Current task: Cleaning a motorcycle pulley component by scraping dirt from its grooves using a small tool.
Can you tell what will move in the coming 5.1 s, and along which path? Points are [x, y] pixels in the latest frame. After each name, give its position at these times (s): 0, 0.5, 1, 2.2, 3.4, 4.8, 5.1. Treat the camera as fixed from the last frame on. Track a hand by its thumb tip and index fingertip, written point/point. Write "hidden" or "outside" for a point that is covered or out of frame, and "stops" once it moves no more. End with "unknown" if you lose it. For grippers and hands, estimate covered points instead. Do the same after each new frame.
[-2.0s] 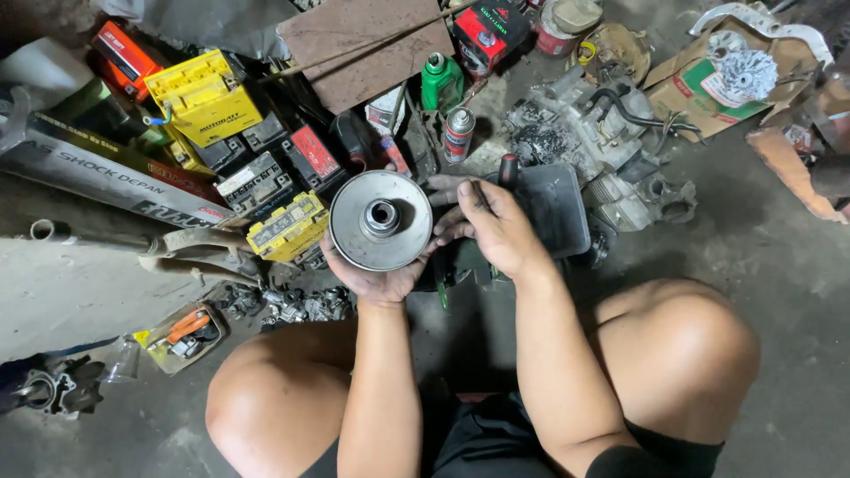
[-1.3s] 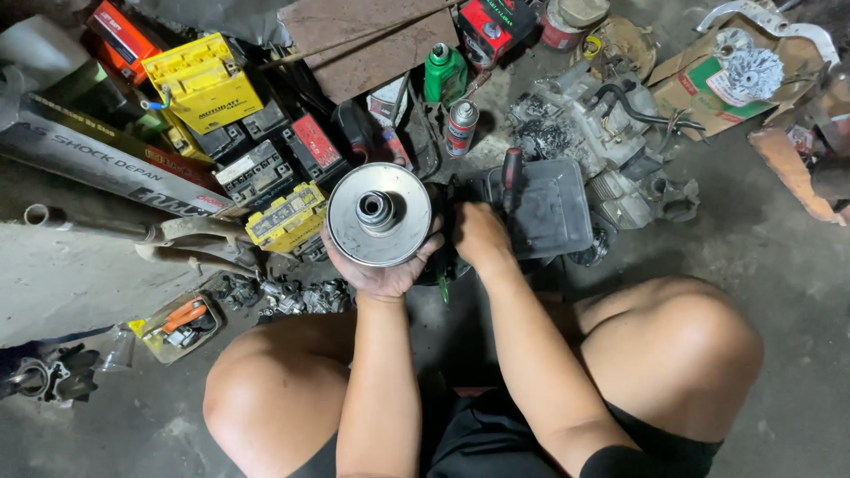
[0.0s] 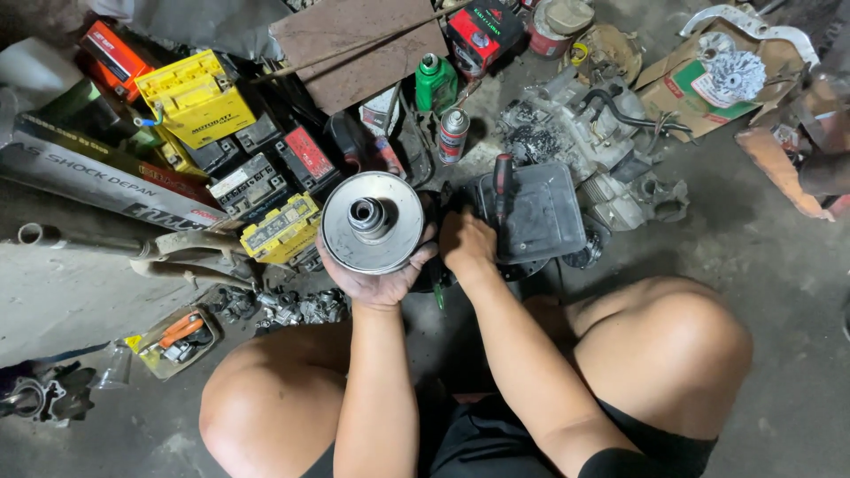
round metal pulley with central hub: [372, 222] [377, 222] [381, 222] [388, 221] stops
left hand: [324, 222]/[376, 188] [333, 217]/[387, 184] [341, 217]/[395, 186] [346, 216]/[401, 185] [343, 216]/[397, 183] [339, 223]/[388, 188] [339, 225]/[378, 188]
right hand: [462, 233]/[456, 221] [457, 226]/[457, 211] [449, 191]/[450, 189] [460, 184]/[462, 176] [472, 179]/[457, 208] [461, 193]/[444, 182] [480, 193]/[461, 175]

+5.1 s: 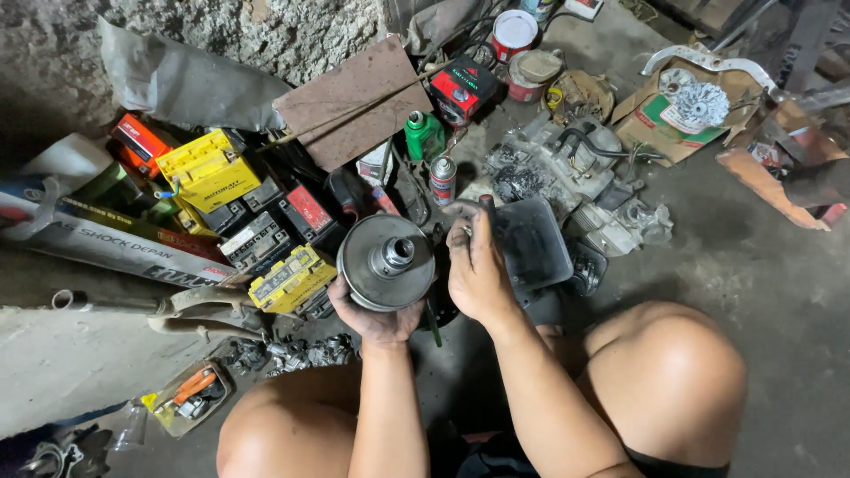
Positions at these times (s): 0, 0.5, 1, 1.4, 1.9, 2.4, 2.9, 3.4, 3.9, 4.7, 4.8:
round metal pulley with central hub: [385, 262] [376, 260] [360, 261] [375, 260] [385, 263] [387, 263] [370, 265] [366, 269] stops
left hand: [336, 273]/[371, 236] [325, 268]/[365, 236] [319, 273]/[353, 238] [328, 272]/[356, 241] [344, 276]/[369, 240] [341, 275]/[370, 239] [332, 272]/[364, 235] [315, 291]/[344, 261] [303, 295]/[334, 265] [306, 295]/[341, 267] [306, 295]/[341, 266]
right hand: [459, 234]/[441, 219] [455, 223]/[426, 226] [441, 234]/[419, 231] [391, 287]/[401, 245] [395, 279]/[402, 248] [392, 287]/[401, 247] [450, 244]/[436, 211] [445, 232]/[433, 232] [430, 236]/[419, 224] [419, 244]/[413, 242] [420, 243]/[413, 239]

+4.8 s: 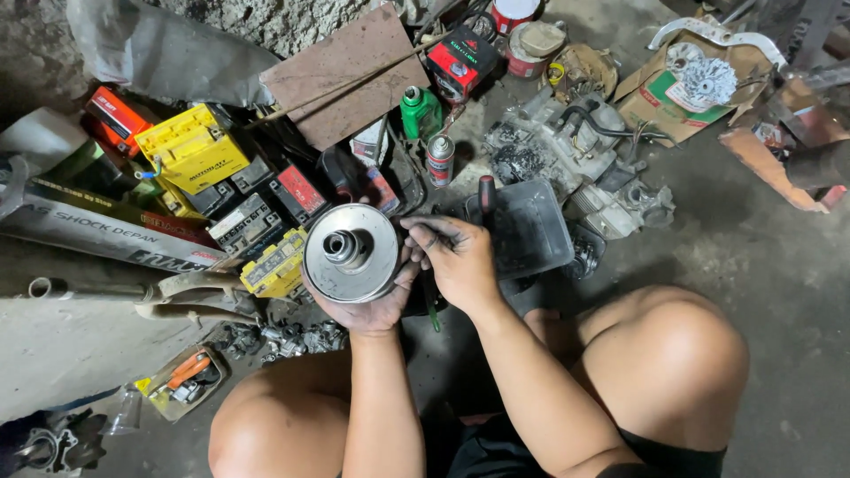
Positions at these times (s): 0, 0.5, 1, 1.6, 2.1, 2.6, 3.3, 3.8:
round metal pulley with central hub: [352, 252] [351, 257] [338, 259] [330, 263] [349, 258] [360, 254] [341, 255] [359, 251]
left hand: [296, 282]/[332, 253] [303, 259]/[355, 219] [287, 272]/[337, 231] [276, 277]/[331, 231] [295, 271]/[342, 230] [303, 273]/[347, 227] [299, 264]/[343, 220] [315, 257]/[358, 216]
right hand: [413, 230]/[406, 225] [415, 233]/[407, 220] [422, 223]/[414, 217] [414, 261]/[410, 245] [407, 239]/[403, 227] [426, 222]/[419, 207] [481, 210]/[480, 200] [478, 212]/[479, 202]

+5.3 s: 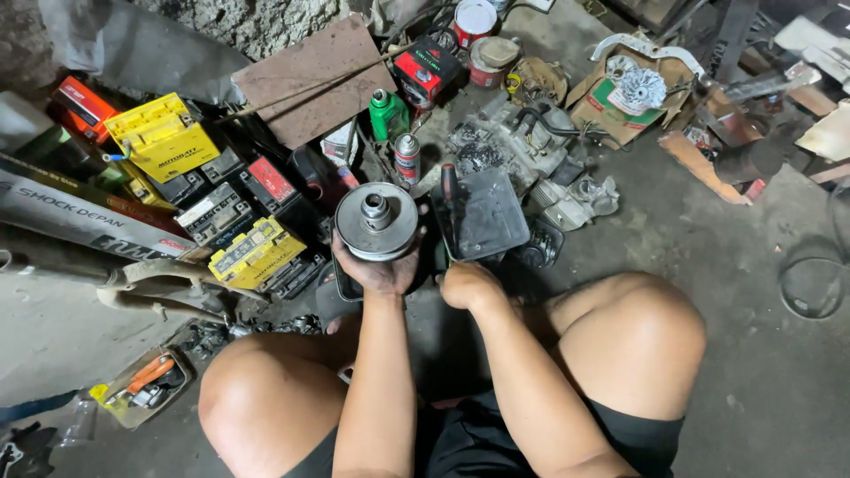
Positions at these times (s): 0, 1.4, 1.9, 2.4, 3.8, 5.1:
round metal pulley with central hub: [376, 220] [353, 227] [349, 222] [361, 224] [336, 234] [309, 241]
green-handled long-nose pliers: hidden [428, 219] [398, 232] [411, 244] [386, 262] [378, 275]
left hand: [332, 230]/[370, 197] [311, 249]/[345, 203] [306, 241]/[329, 200] [316, 239]/[339, 208] [300, 248]/[323, 217] [276, 258]/[293, 224]
right hand: [442, 280]/[457, 283] [432, 241]/[430, 253] [413, 251]/[412, 265] [396, 245]/[404, 237] [404, 255]/[416, 276] [395, 269]/[408, 285]

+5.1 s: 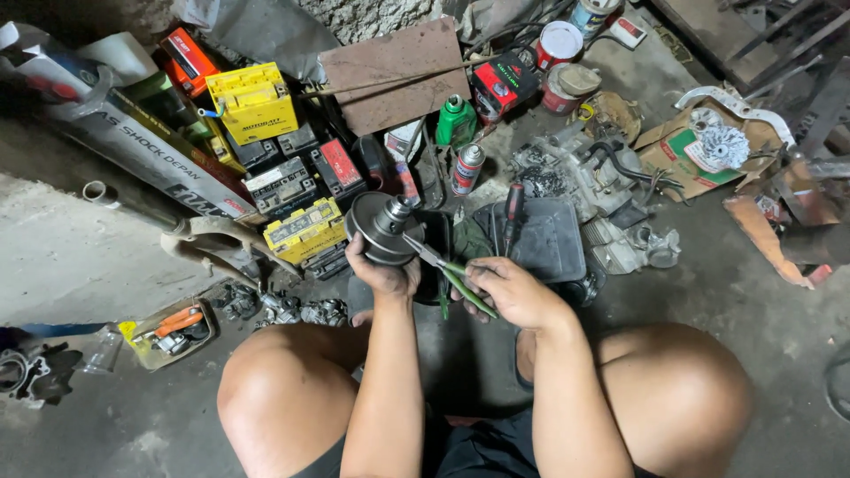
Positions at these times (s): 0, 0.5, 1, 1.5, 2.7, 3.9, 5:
round metal pulley with central hub: [385, 226] [358, 230] [365, 227] [419, 238] [425, 285] [470, 275] [428, 234]
green-handled long-nose pliers: [449, 272] [461, 272] [462, 270] [485, 217] [514, 286] [516, 210] [500, 258]
left hand: [353, 235]/[373, 206] [327, 243]/[339, 215] [330, 240]/[345, 209] [364, 216]/[425, 203] [396, 235]/[442, 240] [419, 226]/[468, 242] [375, 213]/[435, 198]
right hand: [466, 270]/[476, 289] [472, 276]/[478, 294] [475, 271]/[471, 283] [497, 233]/[487, 241] [537, 310]/[548, 310] [495, 241]/[515, 242] [529, 267]/[534, 297]

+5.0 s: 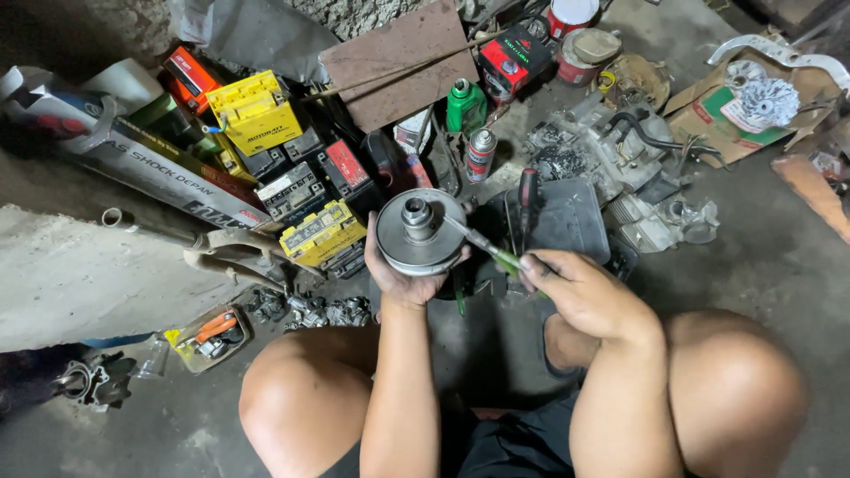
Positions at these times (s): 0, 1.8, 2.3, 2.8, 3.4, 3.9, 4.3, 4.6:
round metal pulley with central hub: [421, 230] [405, 234] [371, 228] [380, 229] [390, 229] [399, 230] stops
green-handled long-nose pliers: [494, 251] [482, 261] [475, 247] [473, 235] hidden hidden hidden hidden
left hand: [364, 213]/[427, 191] [354, 214]/[412, 194] [343, 218]/[398, 195] [348, 217]/[403, 193] [357, 217]/[412, 193] [361, 216]/[416, 192] stops
right hand: [524, 259]/[532, 290] [511, 266]/[529, 295] [482, 257]/[491, 282] [483, 244]/[483, 269] [486, 264]/[505, 253] [497, 269]/[511, 257] [499, 265]/[510, 254] [493, 266]/[507, 250]

